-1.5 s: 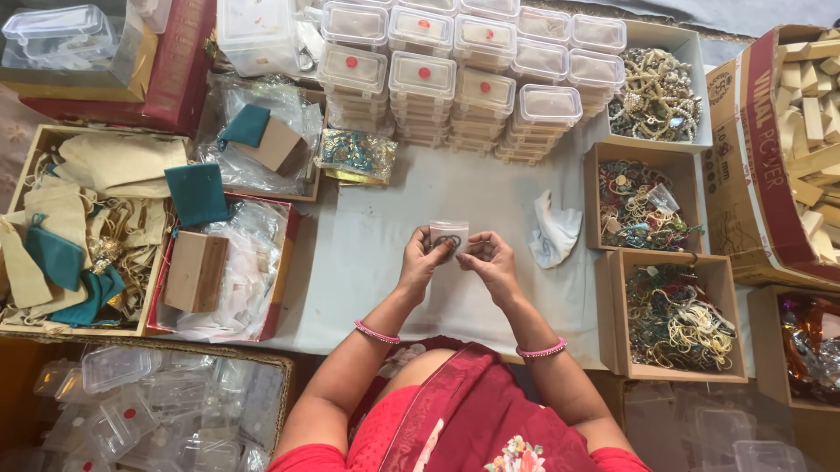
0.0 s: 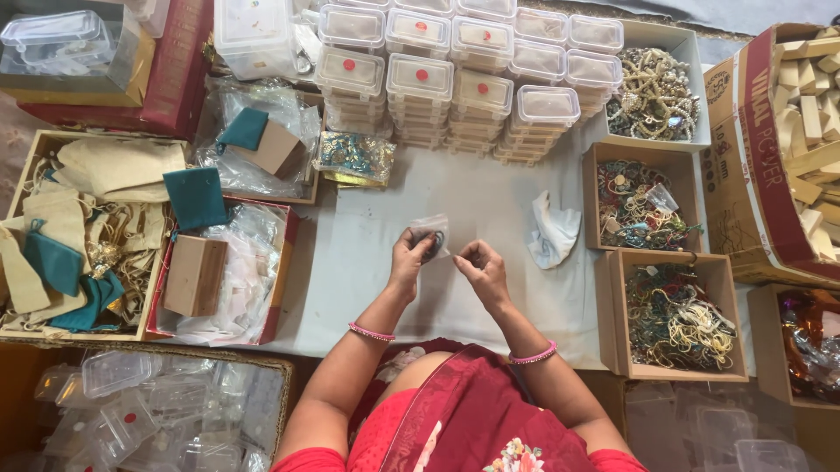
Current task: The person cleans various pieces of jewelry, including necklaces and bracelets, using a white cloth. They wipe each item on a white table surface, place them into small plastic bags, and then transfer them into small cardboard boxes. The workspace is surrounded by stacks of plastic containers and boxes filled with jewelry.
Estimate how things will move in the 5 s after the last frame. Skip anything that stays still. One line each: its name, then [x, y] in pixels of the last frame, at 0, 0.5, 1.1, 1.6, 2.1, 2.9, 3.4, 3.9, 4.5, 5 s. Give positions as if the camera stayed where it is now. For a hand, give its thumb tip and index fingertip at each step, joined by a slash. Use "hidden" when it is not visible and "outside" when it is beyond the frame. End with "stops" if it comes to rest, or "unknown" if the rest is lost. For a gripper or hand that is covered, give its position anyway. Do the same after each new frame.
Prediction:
small zip bag with dark jewelry: [429, 239] [458, 244] [447, 256] [484, 243] [487, 227] [462, 250] [461, 252] [456, 251] [452, 247] [458, 255]
beige drawstring pouch: hidden hidden hidden hidden hidden hidden hidden [129, 224] [392, 236] [397, 233]
teal drawstring pouch: [196, 199] [196, 199] [196, 199] [196, 199] [196, 199] [196, 199] [196, 199] [187, 203] [251, 207] [251, 207]
left hand: [430, 236]/[433, 230] [441, 241]/[441, 233] [451, 257]/[452, 252] [444, 263]/[438, 251] [380, 236]/[374, 226] [134, 243]/[125, 234] [147, 230]/[141, 222] [148, 233]/[143, 233] [416, 270]/[416, 267] [420, 257]/[419, 250]
right hand: [454, 259]/[461, 256] [472, 246]/[471, 244] [467, 251]/[468, 232] [478, 240]/[480, 236] [481, 244]/[485, 236] [456, 277]/[461, 250] [457, 279]/[461, 254] [453, 280]/[457, 254] [447, 278]/[452, 250] [449, 268]/[462, 250]

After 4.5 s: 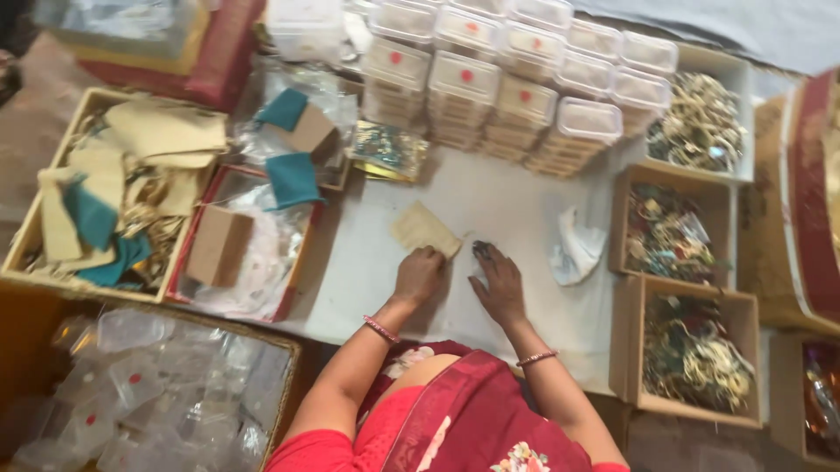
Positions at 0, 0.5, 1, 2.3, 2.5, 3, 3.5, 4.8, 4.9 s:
beige drawstring pouch: [424, 231] [430, 229] [453, 226] [491, 254] [501, 242] [492, 248] [484, 253] [478, 225] [481, 230]
left hand: [442, 267]/[442, 265] [448, 254]/[448, 248] [450, 260]/[457, 244] [463, 226]/[470, 219] [468, 235]/[471, 226] [458, 255]/[465, 225] [473, 244]/[479, 234] [447, 259]/[444, 250] [446, 261]/[443, 253]
right hand: [471, 279]/[481, 252] [475, 270]/[490, 254] [484, 262]/[492, 257] [505, 249]/[518, 243] [514, 248]/[520, 241] [513, 250]/[516, 251] [497, 260]/[502, 258] [503, 259]/[502, 245] [506, 262]/[509, 259]

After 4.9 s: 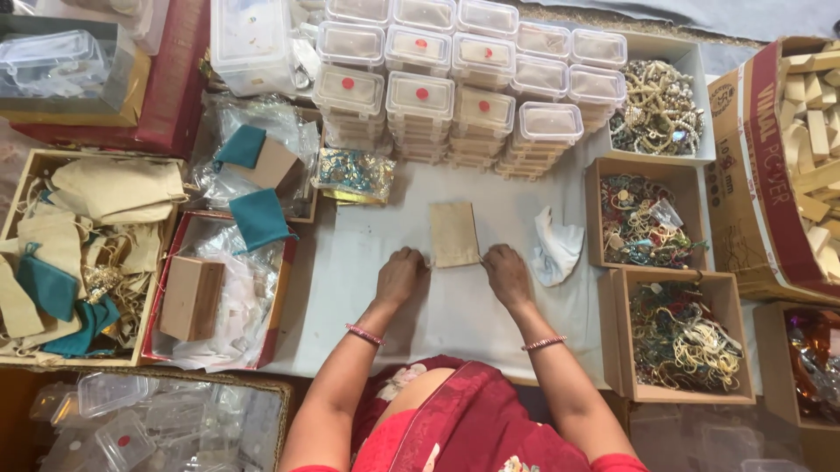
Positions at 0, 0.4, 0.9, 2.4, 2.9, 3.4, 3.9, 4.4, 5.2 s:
beige drawstring pouch: [454, 233] [453, 230] [452, 222] [455, 282] [456, 285] [457, 291] [426, 297] [433, 275] [434, 276]
left hand: [424, 269]/[420, 262] [442, 248]/[438, 246] [450, 261]/[446, 257] [442, 281]/[450, 267] [447, 277]/[438, 269] [454, 277]/[454, 264] [417, 289]/[408, 259] [155, 421]/[139, 434] [236, 435]/[234, 443]
right hand: [484, 262]/[485, 258] [475, 256]/[464, 256] [471, 264]/[462, 246] [470, 278]/[463, 256] [466, 286]/[463, 274] [459, 283]/[455, 267] [429, 288]/[427, 280] [434, 266]/[433, 262] [434, 269]/[434, 263]

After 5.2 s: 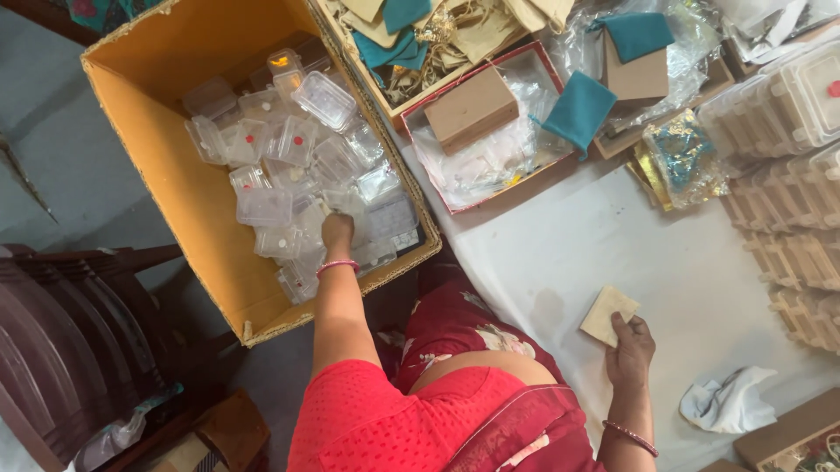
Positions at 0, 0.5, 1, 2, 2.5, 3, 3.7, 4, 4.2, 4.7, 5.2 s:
beige drawstring pouch: [609, 316] [613, 325] [605, 326] [706, 345] [708, 348] [685, 337] [688, 340] [682, 332] [739, 349] [667, 334] [663, 327]
clear plastic box with red dot: hidden hidden [419, 96] [656, 281] [662, 310] [660, 342] [653, 338] [656, 335] [648, 358] [656, 330] [660, 327]
left hand: [353, 216]/[344, 217] [362, 215]/[353, 222] [430, 141]/[401, 99] [635, 305]/[653, 252] [636, 298]/[688, 263] [634, 353]/[686, 310] [630, 337]/[659, 299] [653, 338]/[661, 297] [624, 355]/[673, 311] [620, 326]/[671, 286] [630, 328]/[647, 321]
right hand: [618, 314]/[621, 309] [623, 324]/[621, 319] [616, 327]/[614, 321] [669, 347]/[697, 343] [661, 349]/[702, 347] [640, 347]/[668, 339] [672, 354]/[683, 349] [667, 350]/[671, 346] [713, 352]/[724, 354] [672, 342]/[682, 338] [648, 342]/[648, 334]

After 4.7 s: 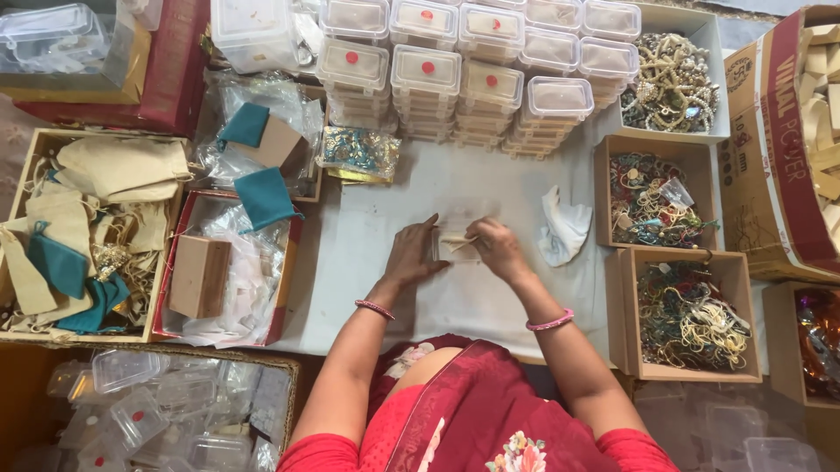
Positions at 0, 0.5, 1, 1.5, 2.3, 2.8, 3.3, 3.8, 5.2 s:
clear plastic box with red dot: [459, 244] [456, 240] [460, 238] [466, 237] [460, 237] [464, 229] [496, 75] [500, 50] [500, 50]
left hand: [445, 266]/[433, 214] [446, 262]/[445, 249] [452, 268]/[444, 254] [460, 244]/[432, 192] [445, 275]/[447, 241] [437, 272]/[432, 238] [434, 269]/[428, 233] [440, 260]/[432, 225] [432, 248]/[430, 222]
right hand: [471, 241]/[470, 233] [468, 254]/[461, 251] [459, 268]/[464, 255] [468, 238]/[499, 191] [462, 264]/[469, 238] [472, 249]/[469, 205] [502, 102]/[502, 62] [461, 246]/[461, 242] [732, 268]/[733, 263]

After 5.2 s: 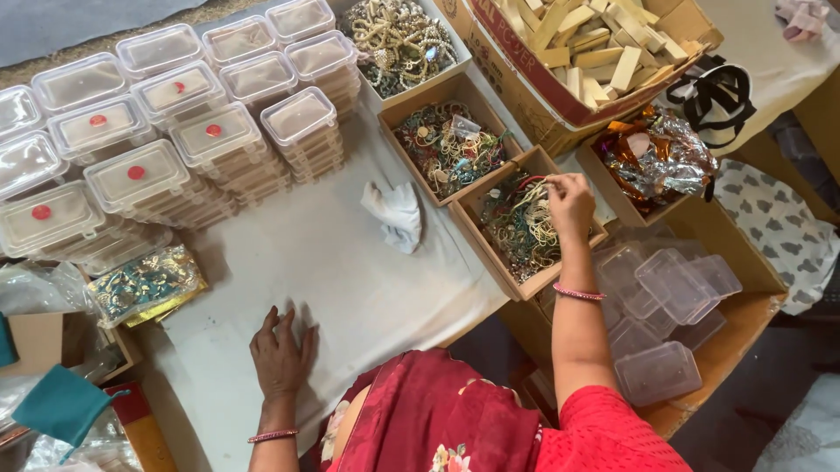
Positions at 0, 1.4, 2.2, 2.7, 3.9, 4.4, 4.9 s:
thin gold chain necklace: [532, 191] [356, 298] [357, 297] [348, 305] [358, 272] [324, 298] [337, 290]
white wiping cloth: [394, 214] [398, 210] [390, 229] [366, 264] [304, 295] [312, 270] [389, 238]
left hand: [309, 331]/[290, 310] [320, 328]/[313, 319] [321, 331]/[310, 327] [317, 324]/[303, 317] [297, 321]/[284, 317] stops
right hand: [551, 184]/[549, 180] [395, 239]/[389, 210] [406, 254]/[387, 242] [389, 285]/[365, 277] [329, 314]/[310, 309] [344, 295]/[315, 283] [403, 260]/[383, 247]

